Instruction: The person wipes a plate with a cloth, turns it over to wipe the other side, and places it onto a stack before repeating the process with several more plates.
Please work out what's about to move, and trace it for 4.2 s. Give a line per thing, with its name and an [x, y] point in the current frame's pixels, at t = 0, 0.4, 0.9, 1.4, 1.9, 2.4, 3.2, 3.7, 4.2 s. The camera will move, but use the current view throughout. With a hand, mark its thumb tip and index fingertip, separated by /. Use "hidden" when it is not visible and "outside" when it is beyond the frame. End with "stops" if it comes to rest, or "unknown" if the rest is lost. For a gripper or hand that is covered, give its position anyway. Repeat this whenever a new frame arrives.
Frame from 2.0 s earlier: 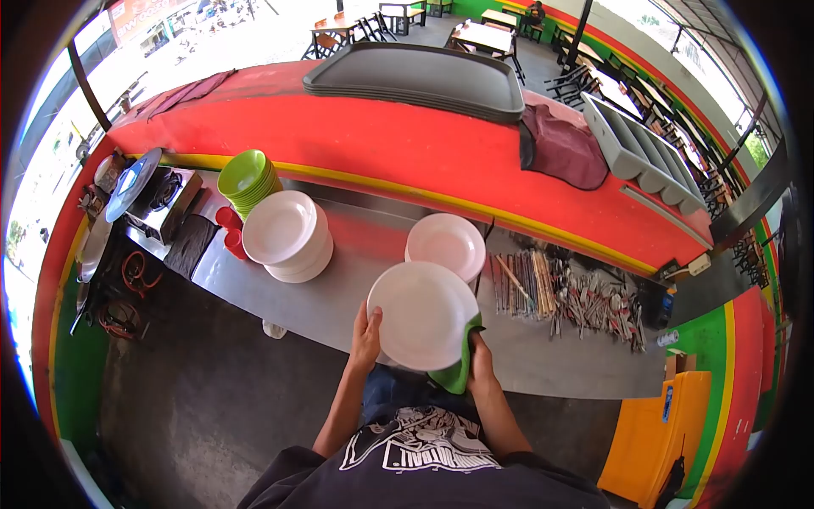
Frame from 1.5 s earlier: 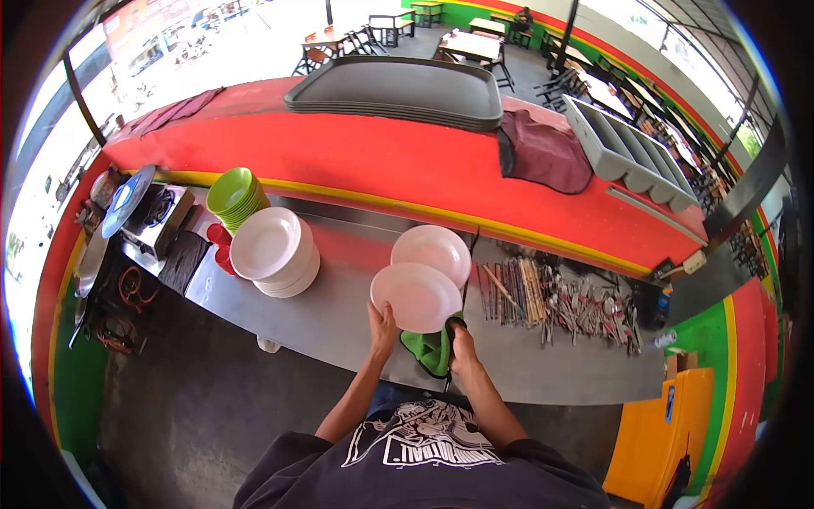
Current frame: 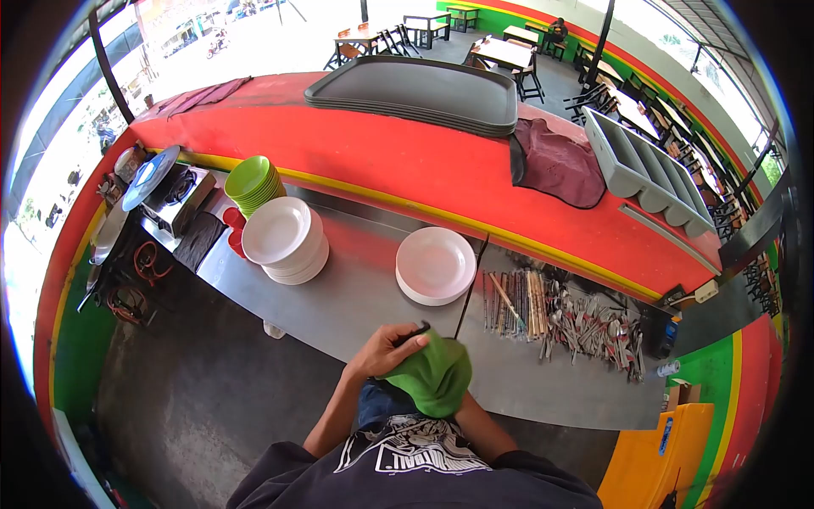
white plate: [276, 230] [276, 230] [276, 230] [276, 230] [276, 230] [275, 230] [272, 224] [355, 269] [428, 331]
green and grey cloth: [432, 373] [428, 359] [407, 319] [317, 258] [308, 250] [299, 246] [302, 256] [411, 308] [467, 341]
left hand: [426, 339]/[424, 349] [375, 307]/[388, 296] [267, 283]/[277, 273] [214, 243]/[225, 237] [230, 229]/[236, 226] [246, 236]/[239, 223] [238, 233]/[232, 210] [305, 254]/[318, 249] [393, 300]/[409, 300]
right hand: [411, 370]/[413, 349] [412, 352]/[404, 332] [426, 299]/[402, 286] [332, 240]/[320, 229] [323, 238]/[316, 226] [312, 230]/[306, 220] [321, 237]/[312, 224] [433, 297]/[423, 278] [467, 343]/[462, 329]

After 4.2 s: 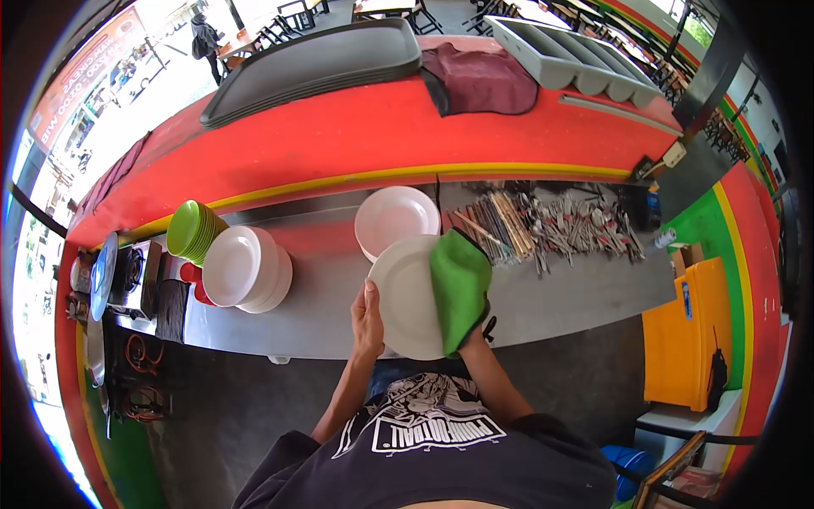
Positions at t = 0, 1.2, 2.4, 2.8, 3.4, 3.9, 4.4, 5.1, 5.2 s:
white plate: [417, 296] [390, 298] [406, 306] [402, 310] [410, 305] [399, 307] [416, 315] [428, 325] [428, 327]
green and grey cloth: [460, 289] [422, 297] [421, 315] [428, 297] [425, 302] [422, 307] [433, 302] [441, 314] [443, 307]
left hand: [368, 283]/[385, 275] [344, 290]/[358, 282] [350, 304]/[370, 295] [345, 304]/[365, 295] [352, 299]/[376, 296] [341, 303]/[362, 294] [358, 308]/[379, 301] [370, 309]/[394, 313] [374, 312]/[395, 315]
right hand: [461, 291]/[451, 280] [400, 329]/[402, 289] [394, 369]/[380, 335] [399, 332]/[393, 297] [390, 346]/[376, 312] [401, 352]/[392, 316] [398, 338]/[391, 301] [395, 355]/[386, 319] [399, 338]/[393, 301]

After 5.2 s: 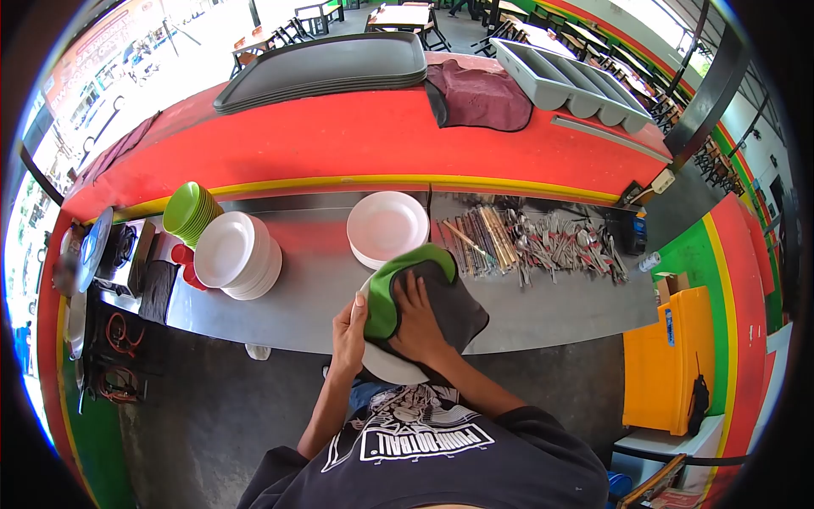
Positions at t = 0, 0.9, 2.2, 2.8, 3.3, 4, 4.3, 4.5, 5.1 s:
white plate: [410, 319] [384, 303] [373, 305] [407, 364] [387, 318] [373, 351] [364, 377] [348, 369] [287, 342]
green and grey cloth: [425, 300] [425, 312] [428, 306] [427, 330] [444, 325] [429, 331] [396, 342] [382, 332] [342, 324]
left hand: [359, 295]/[379, 303] [326, 298]/[347, 302] [333, 311]/[330, 305] [392, 345]/[391, 336] [341, 321]/[333, 310] [341, 337]/[326, 318] [355, 352]/[348, 341] [330, 344]/[324, 339] [254, 327]/[253, 329]
right hand: [380, 327]/[378, 290] [417, 306]/[424, 289] [414, 309]/[417, 294] [427, 338]/[426, 324] [429, 323]/[436, 305] [414, 340]/[418, 325] [394, 352]/[389, 336] [375, 340]/[372, 324] [331, 330]/[334, 315]

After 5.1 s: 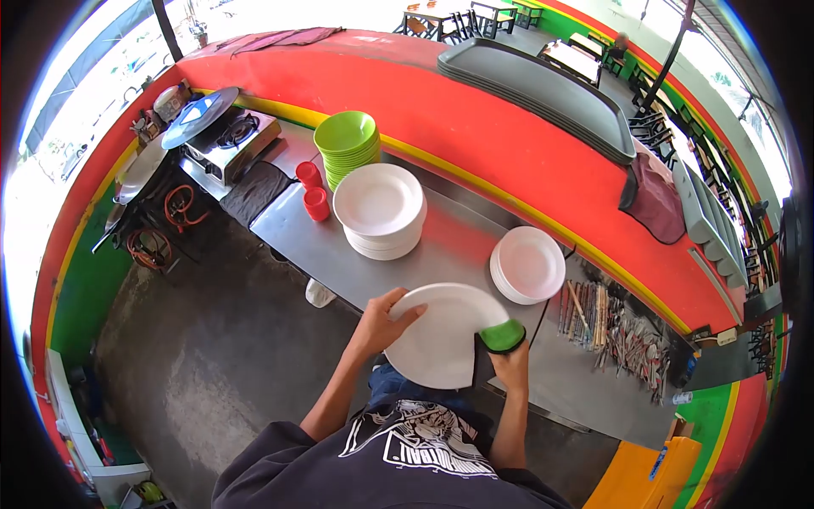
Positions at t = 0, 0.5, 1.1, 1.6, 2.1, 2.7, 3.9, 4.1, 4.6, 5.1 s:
white plate: [443, 335] [391, 325] [400, 264] [394, 289] [409, 252] [382, 307] [415, 292] [404, 276] [411, 295] [398, 279]
green and grey cloth: [497, 341] [441, 309] [441, 308] [445, 312] [445, 296] [436, 300] [420, 293] [441, 293] [415, 303] [494, 314]
left hand: [425, 308]/[416, 307] [399, 299]/[400, 291] [366, 236]/[371, 231] [381, 256]/[388, 251] [374, 226]/[379, 224] [390, 277]/[396, 274] [374, 245]/[389, 261] [364, 238]/[380, 250] [374, 249]/[386, 265] [353, 227]/[373, 234]
right hand: [485, 341]/[492, 329] [430, 310]/[438, 301] [425, 295]/[445, 287] [430, 304]/[446, 295] [434, 284]/[449, 275] [418, 298]/[434, 288] [382, 305]/[389, 274] [406, 302]/[414, 271] [376, 314]/[384, 286] [503, 338]/[507, 314]

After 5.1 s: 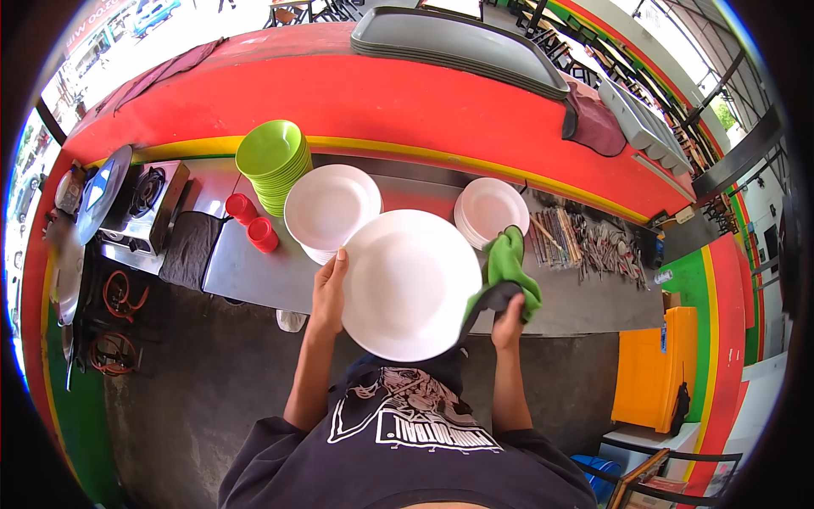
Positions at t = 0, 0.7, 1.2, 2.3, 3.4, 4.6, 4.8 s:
white plate: [410, 285] [439, 285] [426, 289] [413, 280] [418, 279] [412, 274] [425, 280]
green and grey cloth: [504, 277] [474, 319] [440, 256] [441, 262] [462, 264] [438, 268] [440, 275]
left hand: [342, 252]/[360, 249] [368, 275]/[384, 294] [384, 268]/[382, 296] [356, 257]/[363, 291] [363, 258]/[376, 289] [353, 254]/[375, 279] [365, 252]/[379, 287]
right hand: [522, 296]/[514, 273] [506, 282]/[501, 272] [405, 304]/[407, 267] [423, 274]/[428, 240] [450, 272]/[456, 248] [419, 292]/[427, 261] [395, 327]/[389, 297]

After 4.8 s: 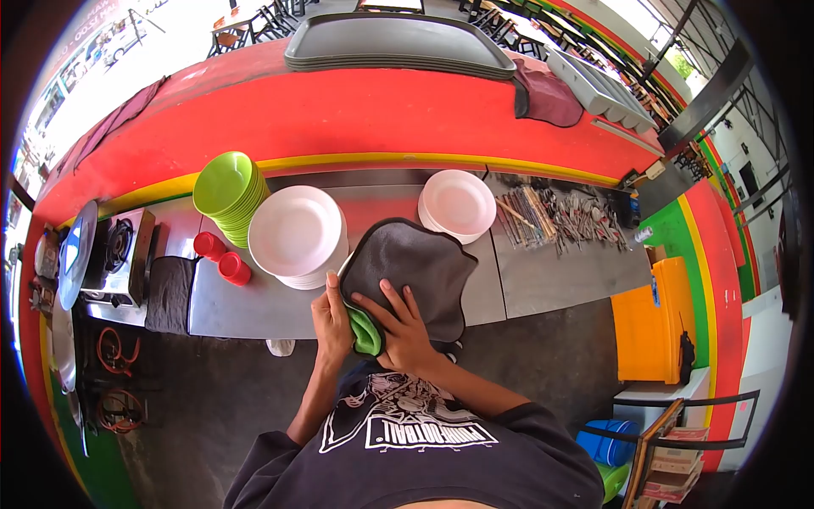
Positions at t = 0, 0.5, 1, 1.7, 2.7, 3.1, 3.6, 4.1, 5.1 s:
white plate: [392, 293] [379, 290] [381, 295] [380, 280] [373, 284] [384, 300] [388, 303] [391, 307] [388, 291]
green and grey cloth: [407, 284] [410, 282] [421, 261] [437, 281] [375, 303] [395, 315] [407, 328] stops
left hand: [327, 276]/[349, 307] [316, 279]/[339, 308] [321, 286]/[337, 317] [305, 296]/[330, 314] [301, 270]/[328, 287] [324, 279]/[340, 304] [356, 298]/[372, 292] [336, 287]/[341, 314] [332, 276]/[341, 303]
right hand: [373, 342]/[360, 315] [391, 310]/[394, 277] [402, 276]/[410, 238] [444, 266]/[431, 265] [367, 381]/[347, 358] [378, 301]/[385, 255] [360, 307]/[361, 267] [433, 276]/[437, 251] [422, 303]/[439, 269]

